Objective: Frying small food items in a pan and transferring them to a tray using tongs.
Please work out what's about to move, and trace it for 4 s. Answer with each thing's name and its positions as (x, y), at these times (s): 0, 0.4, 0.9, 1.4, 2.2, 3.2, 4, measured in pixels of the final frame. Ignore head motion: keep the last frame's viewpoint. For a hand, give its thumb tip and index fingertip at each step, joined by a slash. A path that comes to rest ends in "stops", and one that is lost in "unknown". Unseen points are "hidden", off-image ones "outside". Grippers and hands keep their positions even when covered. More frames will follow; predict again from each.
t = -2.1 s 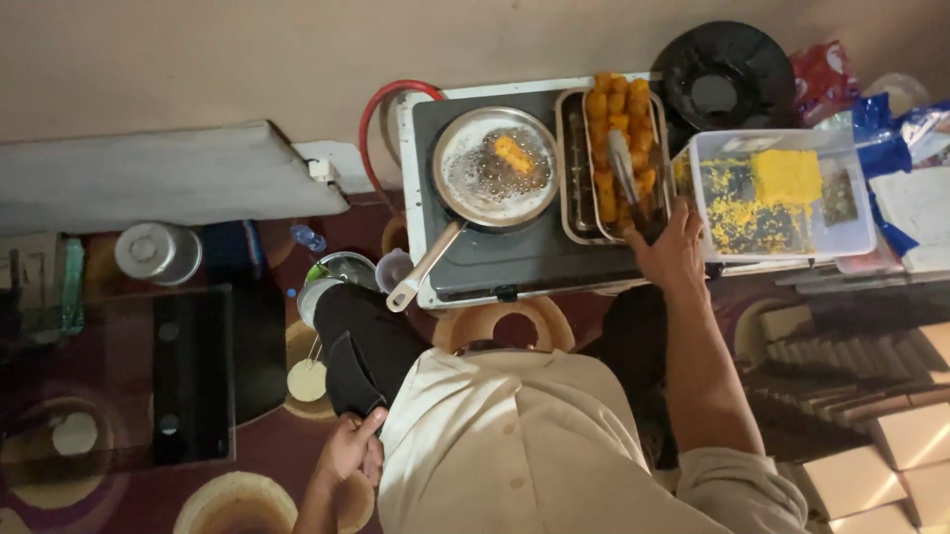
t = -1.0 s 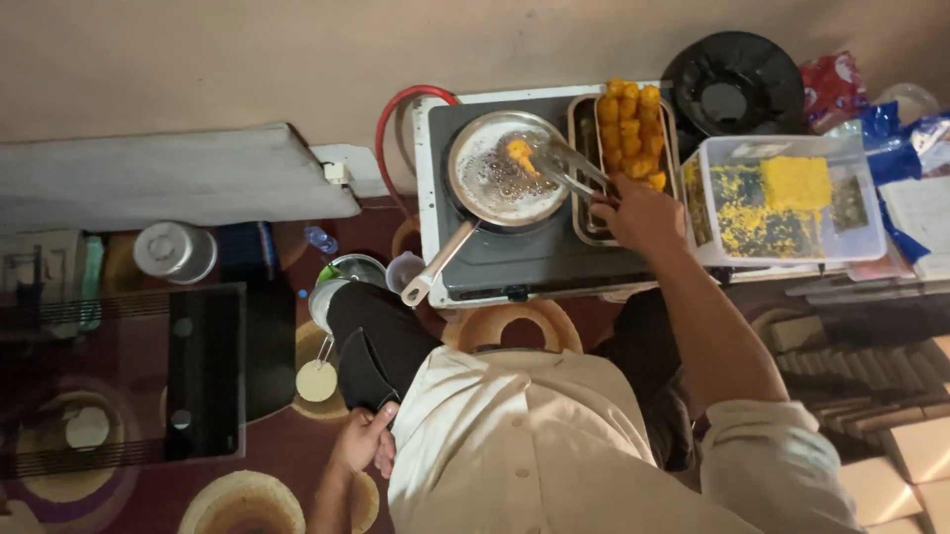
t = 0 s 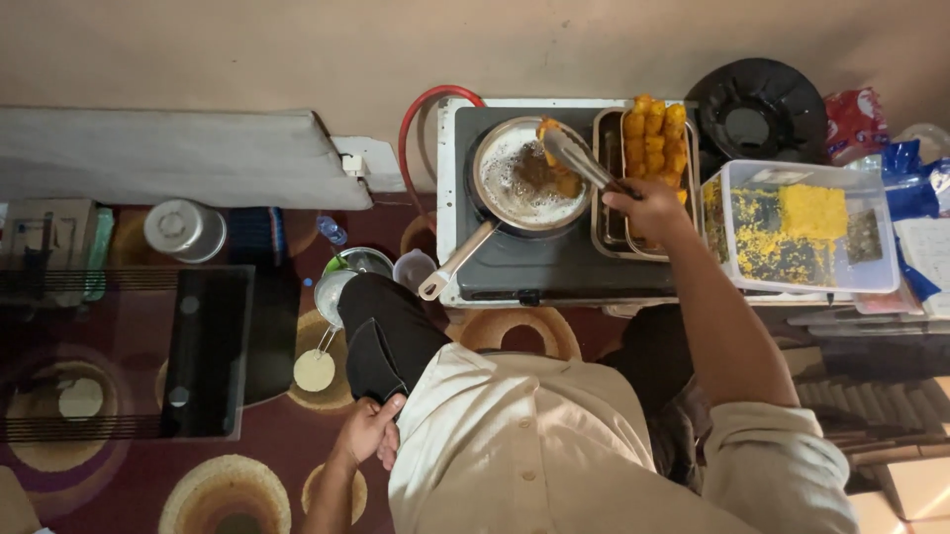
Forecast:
metal tongs with black handle: (582, 162) (584, 169) (588, 175) (593, 180) (720, 254) stops
golden-brown fried breaded piece: (549, 139) (552, 144) (559, 146) (562, 153) (702, 210) (685, 228) (685, 228)
right hand: (608, 194)/(609, 190) (608, 205)/(612, 195) (607, 211)/(607, 207) (609, 219)/(616, 206) (720, 292)/(741, 283) stops

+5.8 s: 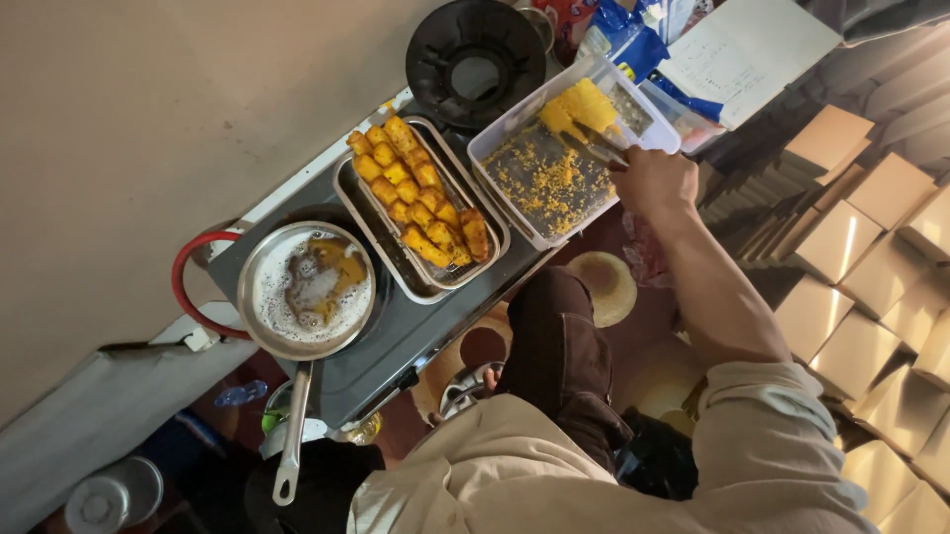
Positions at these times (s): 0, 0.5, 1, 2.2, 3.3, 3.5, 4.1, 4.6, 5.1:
metal tongs with black handle: (600, 147) (573, 166) (589, 159) (318, 276) (397, 334) (397, 334) (401, 332) (410, 323) (413, 320)
yellow breaded rectangular piece: (563, 122) (546, 158) (553, 139) (331, 304) stops
right hand: (616, 178)/(631, 164) (597, 194)/(614, 179) (608, 189)/(618, 171) (356, 289)/(341, 241) (421, 367)/(403, 358) (422, 366)/(401, 355) (427, 359)/(404, 354) (431, 354)/(405, 348) (434, 348)/(411, 343)

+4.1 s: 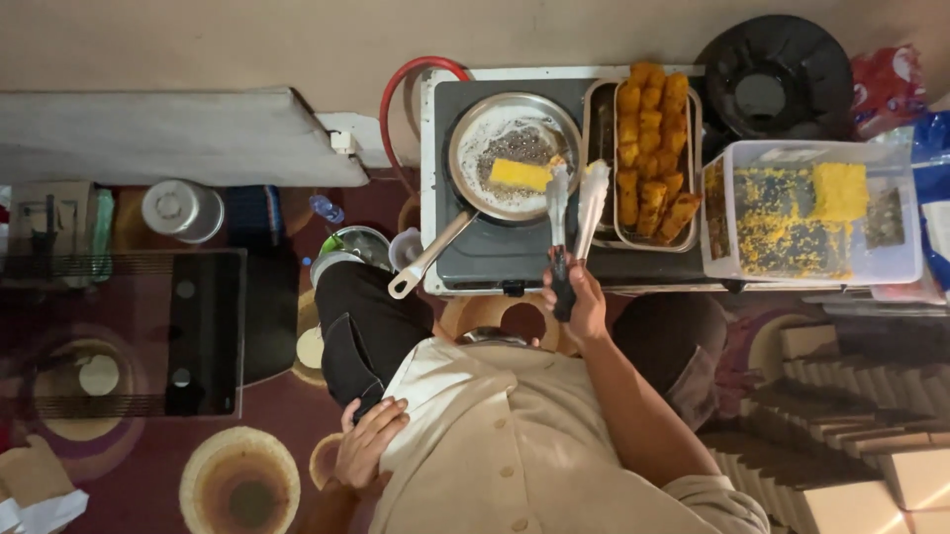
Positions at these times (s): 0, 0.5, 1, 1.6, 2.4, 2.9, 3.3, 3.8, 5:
metal tongs with black handle: (570, 234) (587, 232) stops

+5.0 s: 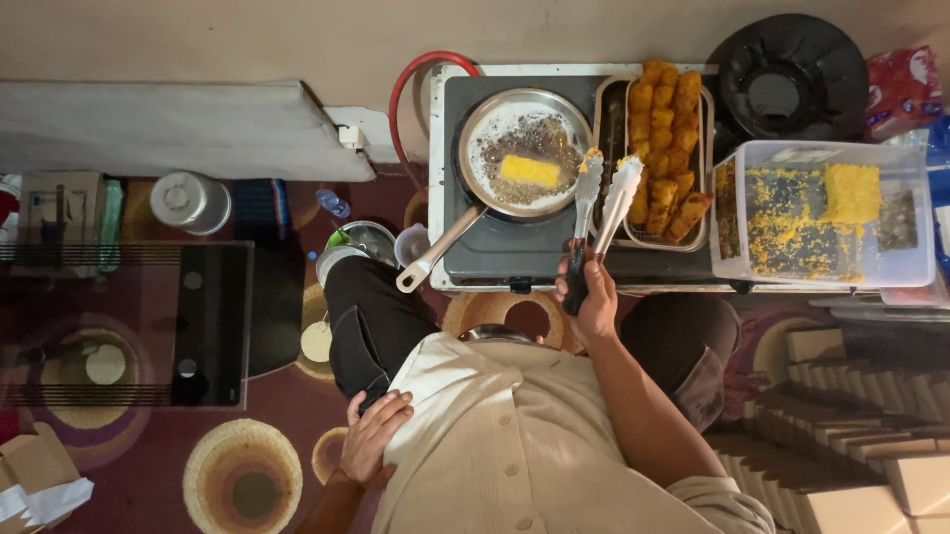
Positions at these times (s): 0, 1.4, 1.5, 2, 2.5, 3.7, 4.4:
metal tongs with black handle: (595, 228) (593, 229) (594, 228) (591, 228) (593, 227) (594, 181) (568, 173)
left hand: (403, 459)/(412, 410) (401, 460)/(412, 409) (402, 460)/(412, 409) (403, 459)/(411, 410) (402, 458)/(412, 409) (395, 418)/(411, 406) (384, 470)/(409, 406)
right hand: (594, 262)/(569, 246) (592, 262)/(569, 246) (592, 263)/(569, 247) (589, 261)/(567, 246) (590, 261)/(569, 246) (612, 231)/(633, 214) (587, 198)/(611, 178)

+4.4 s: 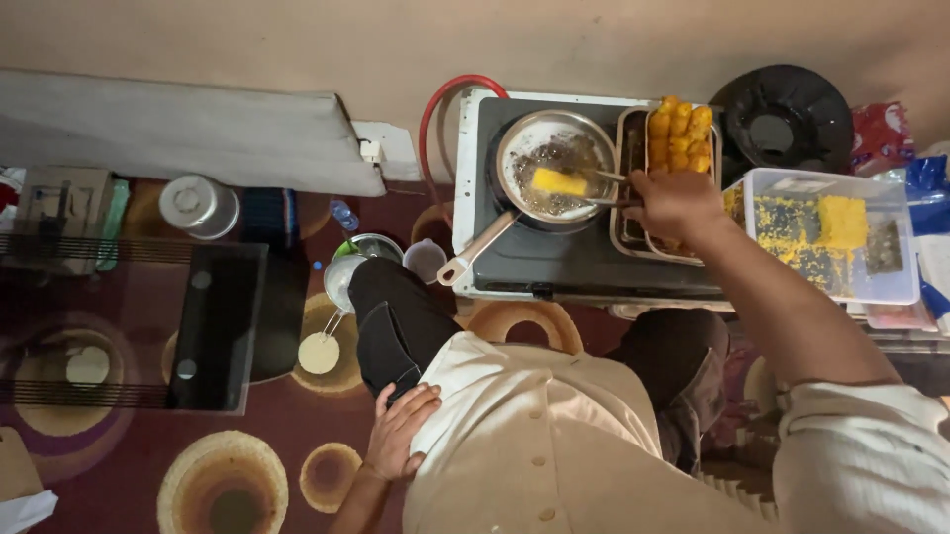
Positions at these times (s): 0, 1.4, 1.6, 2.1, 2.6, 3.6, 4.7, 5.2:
metal tongs with black handle: (603, 187) (603, 187) (609, 182) (604, 185) (597, 177) (620, 167) (731, 204) (721, 212)
left hand: (422, 459)/(441, 402) (421, 456)/(440, 401) (422, 456)/(440, 401) (422, 455)/(441, 400) (422, 455)/(440, 400) (422, 457)/(438, 403) (413, 436)/(424, 409) (416, 417)/(425, 408)
right hand: (620, 209)/(641, 194) (628, 212)/(641, 188) (626, 204)/(642, 177) (622, 208)/(632, 178) (615, 201)/(629, 184) (641, 197)/(662, 177) (694, 254)/(743, 240) (693, 255)/(734, 249)

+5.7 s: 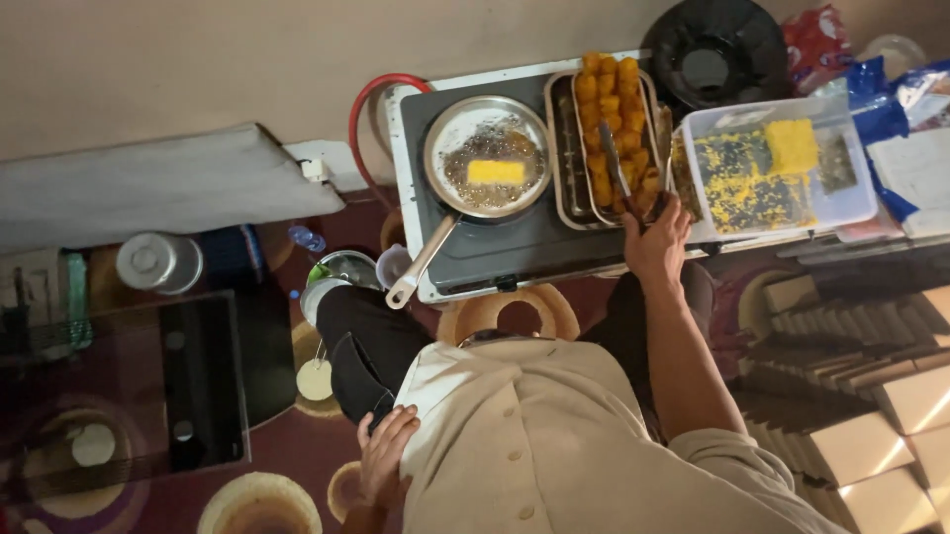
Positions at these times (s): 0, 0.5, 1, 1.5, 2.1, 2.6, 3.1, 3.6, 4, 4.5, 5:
left hand: (416, 468)/(418, 422) (417, 470)/(417, 424) (417, 476)/(416, 420) (406, 483)/(415, 426) (402, 488)/(415, 426) (404, 487)/(413, 425) (404, 488)/(413, 426) (405, 476)/(411, 420) (416, 481)/(419, 417) (418, 467)/(418, 422) (416, 468)/(422, 417)
right hand: (630, 217)/(674, 195) (623, 226)/(672, 197) (620, 229)/(679, 195) (626, 228)/(691, 191) (499, 362)/(493, 351) (492, 357)/(496, 352) (505, 349)/(505, 338) (507, 338)/(505, 337) (514, 331)/(513, 317) stops

